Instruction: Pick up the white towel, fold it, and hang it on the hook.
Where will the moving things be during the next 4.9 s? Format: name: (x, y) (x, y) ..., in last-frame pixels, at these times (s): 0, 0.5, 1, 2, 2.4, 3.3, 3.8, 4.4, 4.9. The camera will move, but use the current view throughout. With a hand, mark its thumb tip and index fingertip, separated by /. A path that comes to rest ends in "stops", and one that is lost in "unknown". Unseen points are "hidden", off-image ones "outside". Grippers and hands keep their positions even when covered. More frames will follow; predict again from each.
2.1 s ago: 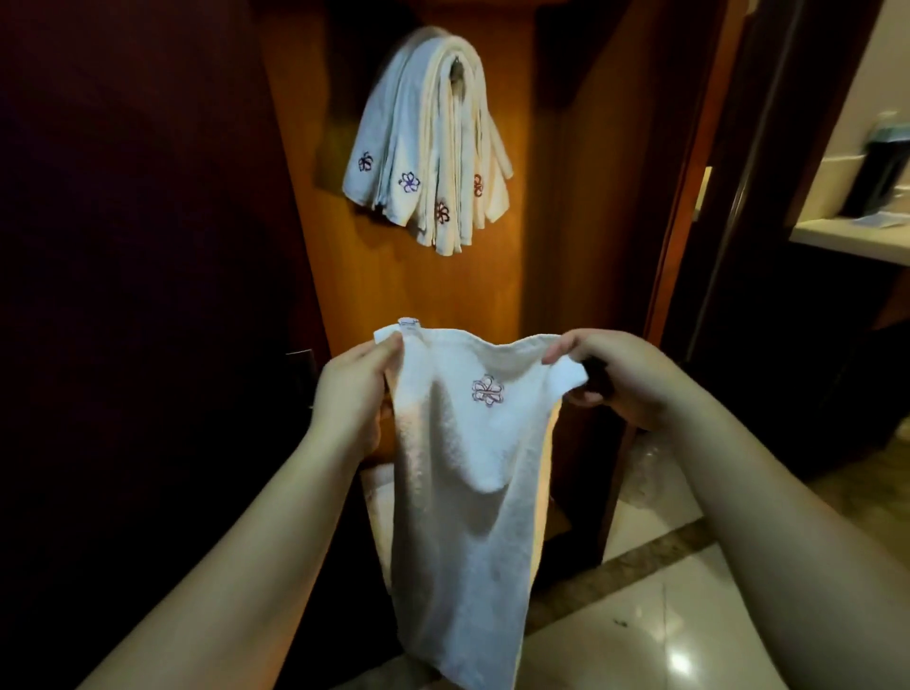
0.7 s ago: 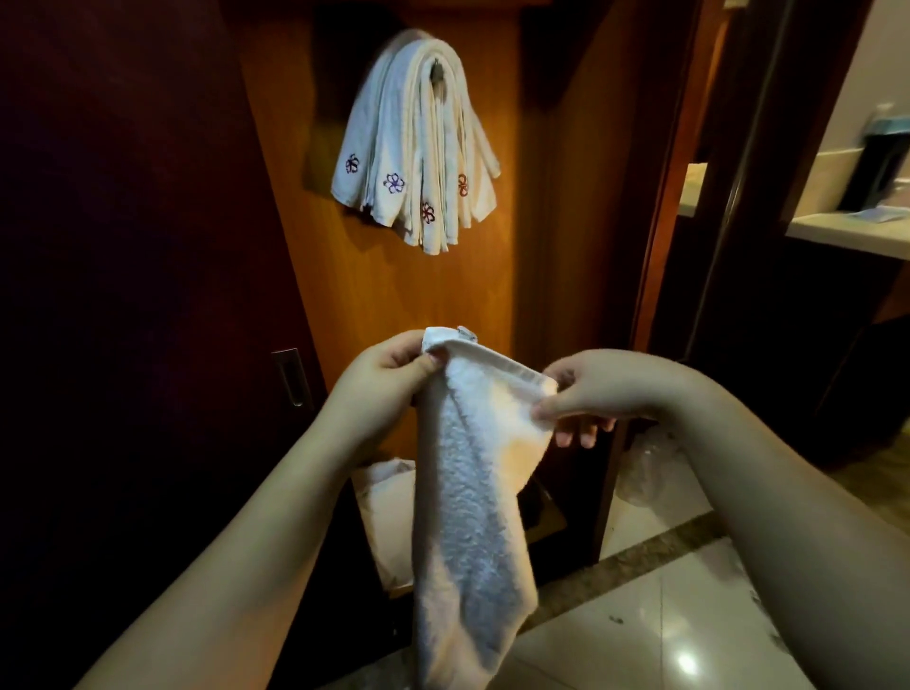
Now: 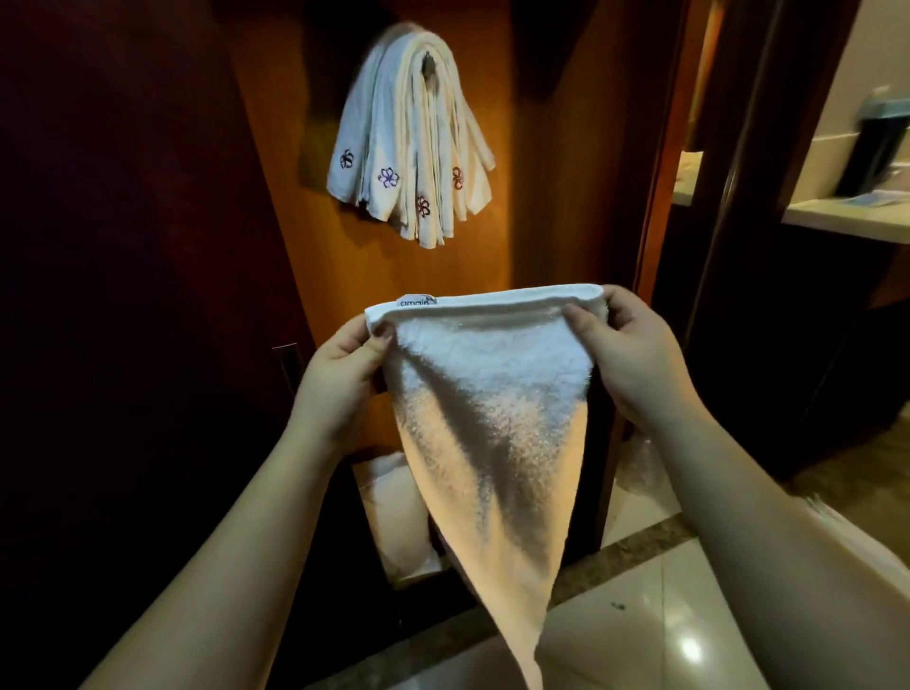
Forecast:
white towel with embroidered flower: (495, 434) (512, 456) (514, 451) (517, 519) (501, 515) (513, 546) (526, 491) (526, 506) (488, 450)
left hand: (391, 322)/(414, 307) (403, 316)/(427, 302) (419, 335)/(446, 323) (446, 397)/(455, 385) (478, 425)/(498, 430) (489, 391)/(508, 400) (513, 419)/(511, 387) (511, 386)/(508, 386) (467, 344)/(487, 340)
right hand: (565, 303)/(568, 303) (612, 283)/(606, 300) (615, 294)/(606, 331) (551, 379)/(536, 384) (513, 418)/(502, 405) (479, 452)/(486, 380) (539, 339)/(509, 338) (566, 403)/(504, 441) (521, 442)/(495, 435)

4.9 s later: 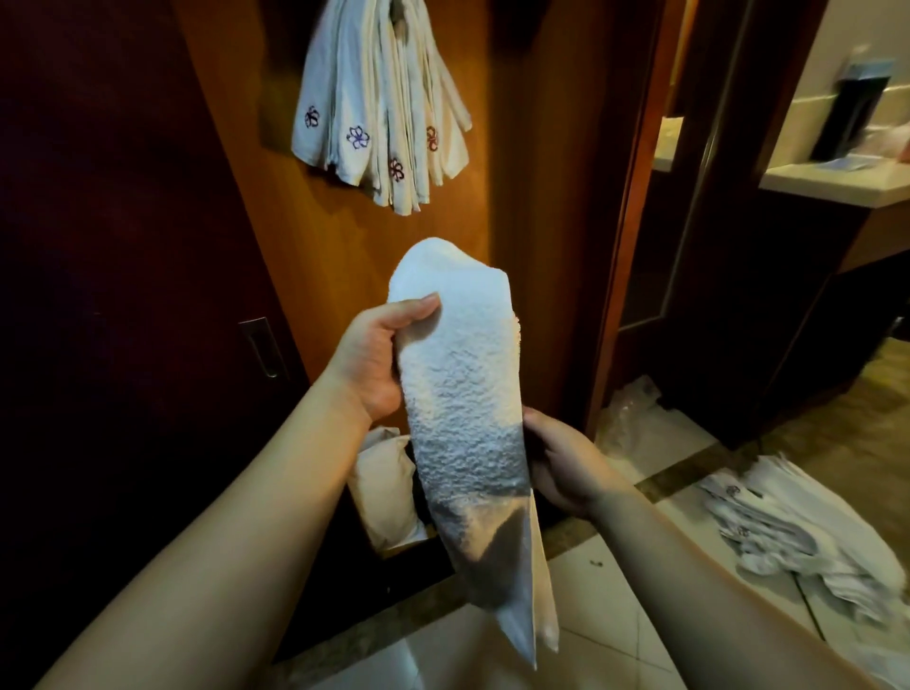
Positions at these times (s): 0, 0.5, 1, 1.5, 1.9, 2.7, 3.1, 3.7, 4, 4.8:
white towel with embroidered flower: (466, 420) (469, 404) (467, 377) (466, 393) (461, 408) (467, 251) (509, 242) (485, 299) (496, 318) (500, 319)
left hand: (441, 310)/(464, 306) (428, 253)/(434, 254) (447, 233)/(447, 227) (424, 228)/(424, 240) (431, 252)/(424, 262) (503, 372)/(439, 325) (382, 391)/(382, 389) (369, 379)/(374, 360) (344, 367)/(353, 348) (364, 446)/(365, 417)
right hand: (500, 411)/(474, 404) (524, 350)/(489, 362) (468, 392)/(475, 372) (480, 430)/(461, 419) (497, 418)/(453, 405) (472, 208)/(466, 230) (552, 178)/(546, 195) (591, 212)/(591, 199) (617, 253)/(612, 241) (589, 259)/(587, 261)

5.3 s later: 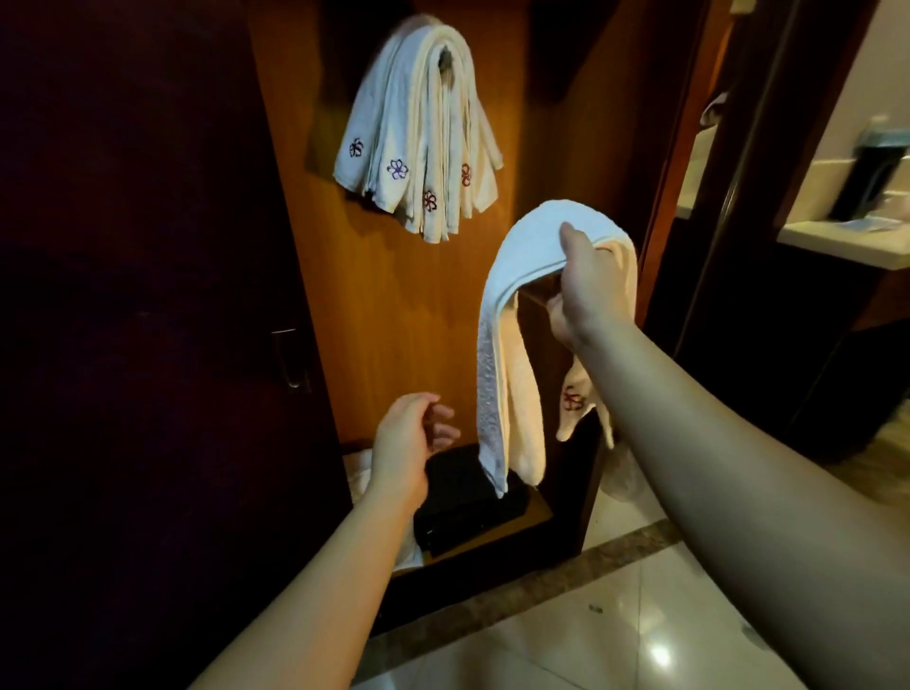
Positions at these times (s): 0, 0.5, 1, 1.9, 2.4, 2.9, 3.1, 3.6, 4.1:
white towel with embroidered flower: (526, 263) (530, 202) (570, 185) (443, 46) (436, 1) (432, 21) (432, 25) (434, 29) (437, 33)
left hand: (426, 397)/(438, 400) (510, 251)/(523, 254) (476, 194)/(482, 196) (377, 28)/(418, 63) outside/(405, 19) (379, 7)/(395, 35) (385, 33)/(397, 53) (385, 39)/(395, 64) (398, 59)/(416, 79)
right hand: (560, 229)/(551, 236) (551, 181)/(535, 195) (623, 190)/(605, 199) (516, 36)/(499, 65) outside/(481, 6) (477, 6)/(466, 31) (477, 32)/(467, 56) (476, 46)/(462, 65) (477, 63)/(468, 74)

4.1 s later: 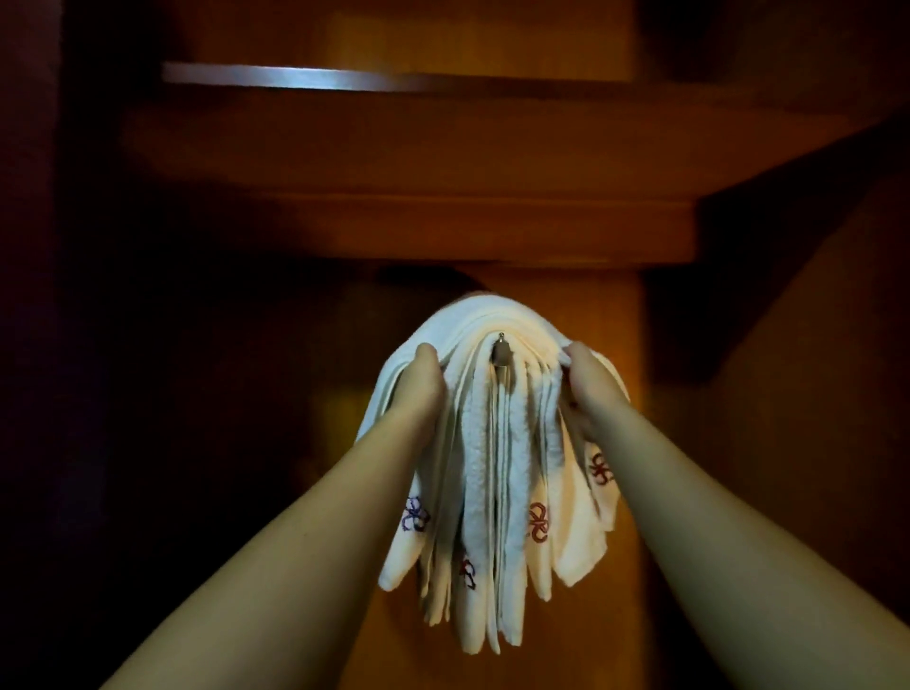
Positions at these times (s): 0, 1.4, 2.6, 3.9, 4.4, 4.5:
white towel with embroidered flower: (491, 316) (460, 387) stops
left hand: (431, 348)/(461, 370) outside unknown
right hand: (561, 349)/(546, 364) outside unknown

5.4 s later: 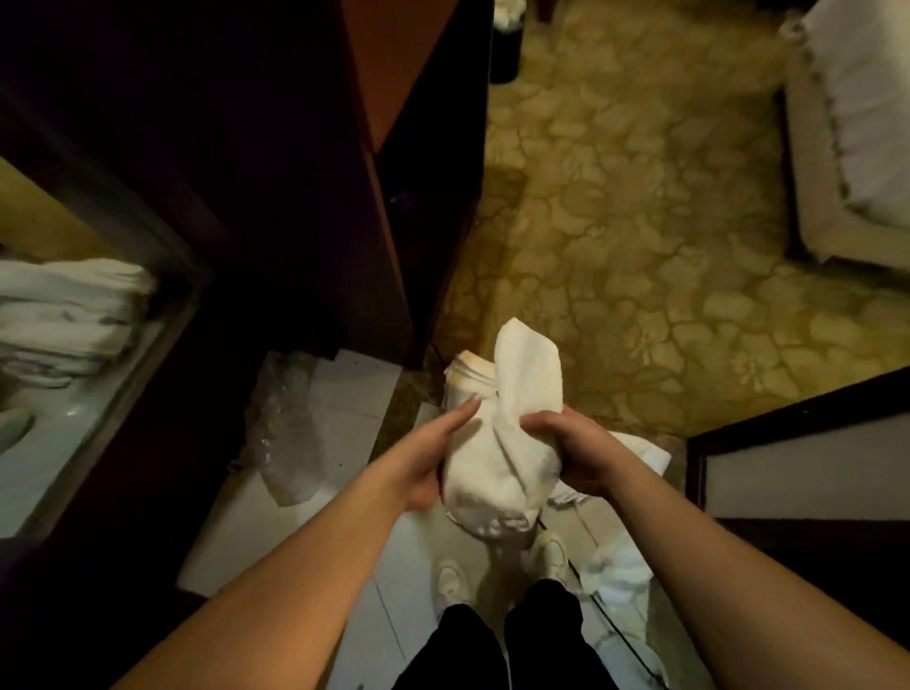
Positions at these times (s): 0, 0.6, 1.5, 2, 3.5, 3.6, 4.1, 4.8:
white towel with embroidered flower: (508, 427) (569, 660) hidden hidden hidden hidden hidden hidden
left hand: (484, 400)/(501, 419) (529, 618)/(544, 527) unknown
right hand: (514, 425)/(506, 407) (645, 590)/(613, 485) unknown

